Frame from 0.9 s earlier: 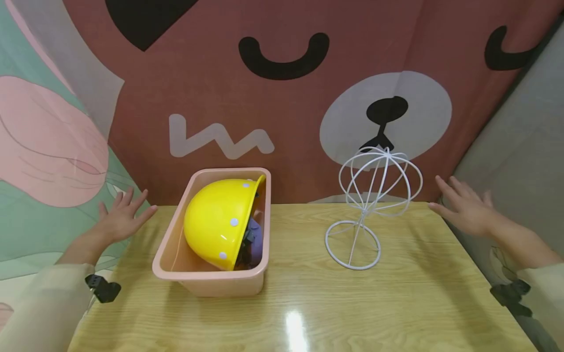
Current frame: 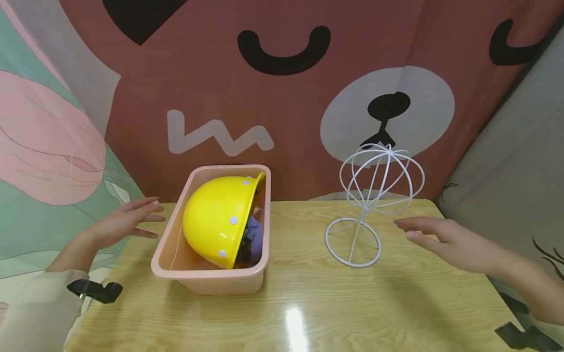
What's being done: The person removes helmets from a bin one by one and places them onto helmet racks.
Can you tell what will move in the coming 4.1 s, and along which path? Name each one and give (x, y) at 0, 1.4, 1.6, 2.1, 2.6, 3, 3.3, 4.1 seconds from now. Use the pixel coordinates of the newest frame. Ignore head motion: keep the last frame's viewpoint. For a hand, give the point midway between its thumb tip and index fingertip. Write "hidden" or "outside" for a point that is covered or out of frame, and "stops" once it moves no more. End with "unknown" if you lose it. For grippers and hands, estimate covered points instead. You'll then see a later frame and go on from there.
yellow hard hat: (219, 219) (219, 219) (219, 219) (219, 219) (219, 220) (219, 219) (219, 219) (218, 199)
left hand: (160, 203) (177, 214) stops
right hand: (404, 229) (280, 211) (266, 204) (252, 196) (240, 202) (241, 201) (241, 201) (253, 176)

